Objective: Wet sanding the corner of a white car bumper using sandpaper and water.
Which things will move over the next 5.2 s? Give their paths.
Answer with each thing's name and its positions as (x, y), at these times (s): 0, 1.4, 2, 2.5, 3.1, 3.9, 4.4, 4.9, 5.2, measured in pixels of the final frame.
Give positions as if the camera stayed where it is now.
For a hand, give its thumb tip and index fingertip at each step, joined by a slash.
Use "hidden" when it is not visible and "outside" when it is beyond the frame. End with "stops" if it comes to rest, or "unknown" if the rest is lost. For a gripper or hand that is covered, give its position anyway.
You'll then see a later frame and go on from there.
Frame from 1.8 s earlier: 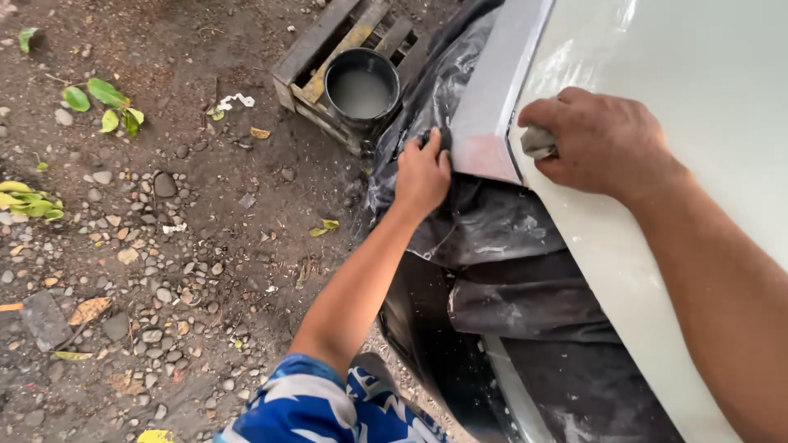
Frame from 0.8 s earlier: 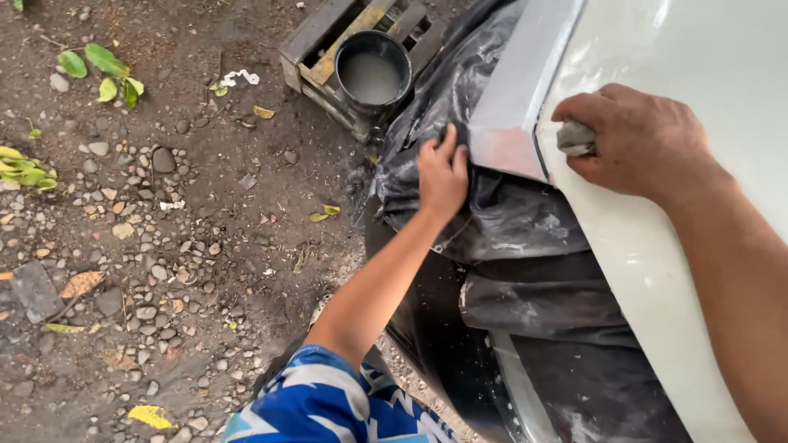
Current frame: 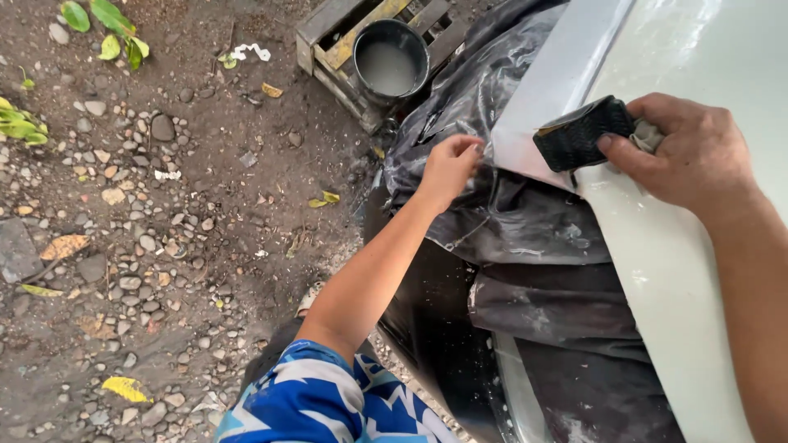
black sandpaper block: (582, 134) (565, 136) (566, 138) (581, 126) (478, 148) (471, 122) (470, 140) (472, 142) (469, 117)
crumpled grey rag: (644, 137) (625, 135) (625, 137) (627, 129) (624, 134) (615, 129) (618, 136) stops
left hand: (477, 147)/(483, 146) (477, 144)/(476, 146) (489, 162)/(489, 162) (581, 169)/(588, 91) (482, 165)/(460, 130) (471, 142)/(454, 110) (474, 151)/(453, 120) (474, 160)/(456, 128) (473, 135)/(456, 103)
right hand: (606, 147)/(631, 121) (592, 147)/(612, 122) (592, 150)/(612, 123) (593, 141)/(614, 112) (578, 147)/(605, 124) (575, 140)/(598, 117) (577, 147)/(600, 124) stops

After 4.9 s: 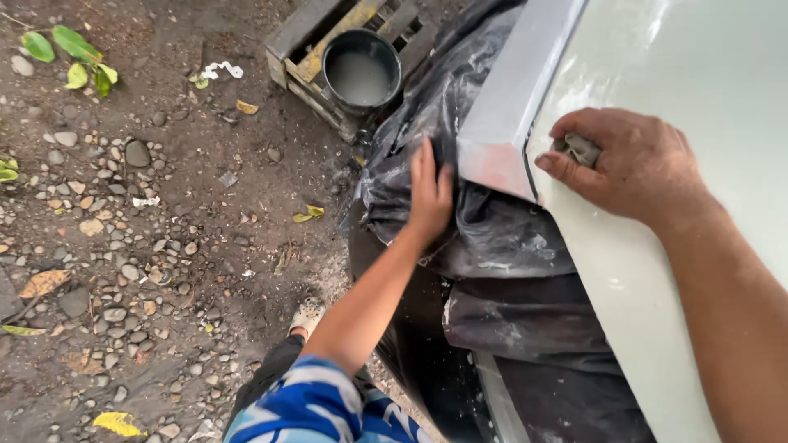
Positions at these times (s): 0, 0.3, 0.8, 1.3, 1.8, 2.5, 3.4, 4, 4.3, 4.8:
black sandpaper block: (442, 155) (438, 129) (468, 167) (477, 173) (474, 168) (505, 170) (473, 180) (474, 176) (485, 179) (541, 206)
left hand: (446, 173)/(425, 142) (443, 147)/(423, 116) (466, 173)/(450, 141) (474, 193)/(456, 161) (479, 188)/(466, 156) (497, 202)/(520, 171) (467, 200)/(487, 179) (470, 204)/(489, 182) (479, 204)/(496, 179) (514, 210)/(536, 188)

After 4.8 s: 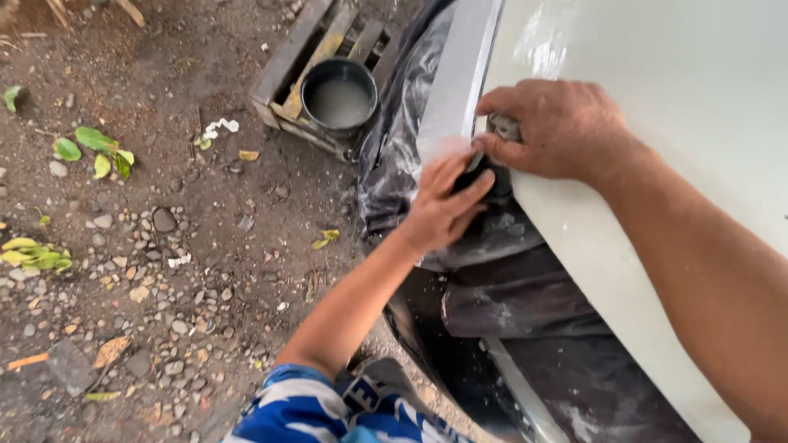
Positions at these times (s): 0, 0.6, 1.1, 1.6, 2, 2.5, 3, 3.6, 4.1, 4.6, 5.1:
black sandpaper block: (489, 180) (450, 167) (442, 171) (459, 171) (466, 171) (436, 170) (434, 163) (429, 165) (442, 171) (428, 168) (420, 157)
crumpled grey rag: (502, 127) (502, 126) (502, 132) (497, 130) (501, 125) (497, 127) (504, 127) (479, 152) (511, 95) stops
left hand: (468, 189)/(477, 164) (442, 190)/(452, 161) (442, 196)/(447, 169) (449, 196)/(456, 162) (453, 196)/(456, 163) (444, 192)/(439, 159) (438, 187)/(430, 155) (433, 188)/(424, 157) (440, 194)/(426, 160) (435, 180)/(418, 149) (429, 183)/(416, 152)
right hand: (482, 143)/(485, 111) (477, 145)/(485, 111) (476, 149)/(484, 115) (474, 147)/(477, 112) (474, 145)/(481, 110) (474, 146)/(481, 112) (480, 149)/(485, 113) (489, 158)/(483, 139) (508, 97)/(512, 79) (519, 100)/(519, 80) (513, 106)/(513, 93)

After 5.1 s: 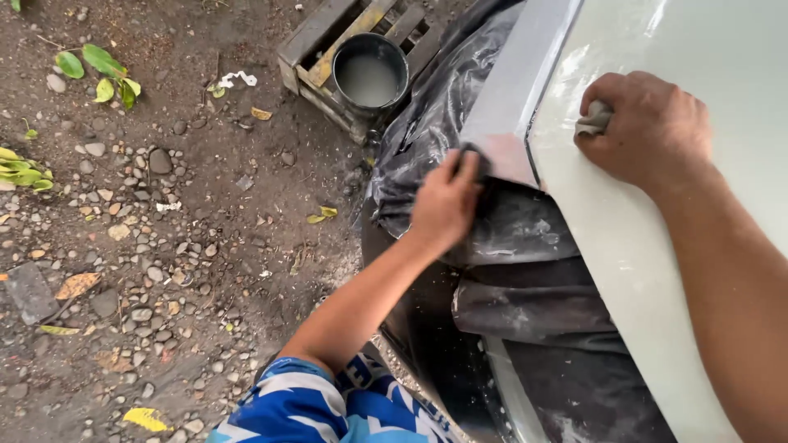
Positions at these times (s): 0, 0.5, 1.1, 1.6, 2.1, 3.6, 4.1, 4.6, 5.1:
black sandpaper block: (474, 161) (499, 172) (440, 170) (533, 133) (586, 177) (552, 153) (385, 185) (393, 195) (438, 174)
crumpled grey rag: (593, 119) (587, 117) (589, 129) (576, 145) (589, 205) (557, 199) (376, 236) (419, 167) (454, 158)
left hand: (477, 190)/(472, 155) (492, 200)/(488, 161) (454, 185)/(443, 160) (498, 178)/(507, 123) (515, 43)/(493, 26) (468, 121)/(471, 90) (380, 167)/(429, 157) (391, 173)/(409, 201) (419, 173)/(450, 180)
right hand: (587, 130)/(590, 117) (583, 131)/(582, 115) (569, 145)/(586, 118) (544, 141)/(563, 122) (588, 176)/(603, 194) (557, 158)/(584, 178) (377, 215)/(399, 222) (424, 244)/(434, 236) (424, 132)/(458, 193)

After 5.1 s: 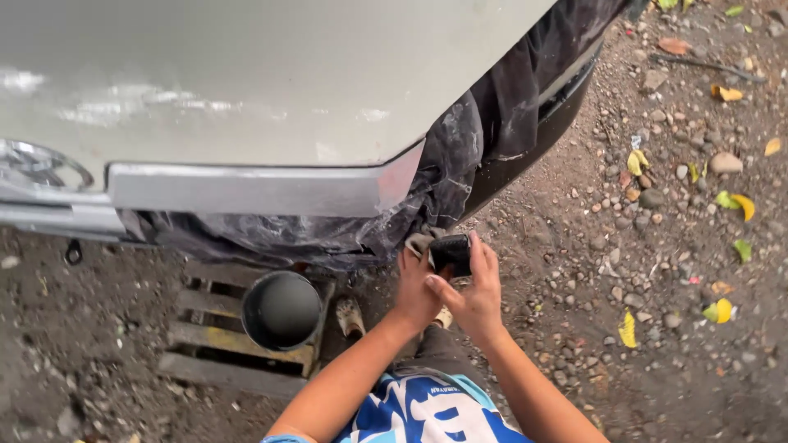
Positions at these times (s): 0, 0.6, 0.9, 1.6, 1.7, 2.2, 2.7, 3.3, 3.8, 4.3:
black sandpaper block: (452, 253) (371, 199) (369, 149) (335, 107) (348, 91) (331, 123) (369, 83) (349, 123) (363, 75) (355, 90)
crumpled grey rag: (419, 245) (345, 185) (289, 81) (338, 13) (336, 34) (348, 41) (361, 62) outside outside outside
left hand: (449, 267)/(439, 240) (362, 232)/(353, 196) (317, 150)/(296, 94) (328, 1)/(319, 1) (324, 23)/(311, 23) (345, 36)/(333, 31) (349, 50)/(336, 48) outside outside outside
right hand: (432, 280)/(473, 234) (361, 209)/(391, 177) (359, 154)/(388, 128) (326, 129)/(348, 99) (331, 117)/(355, 86) (326, 139)/(344, 111) (342, 102)/(364, 74) (340, 127)/(360, 103) (350, 103)/(367, 76) (352, 106)/(366, 79)

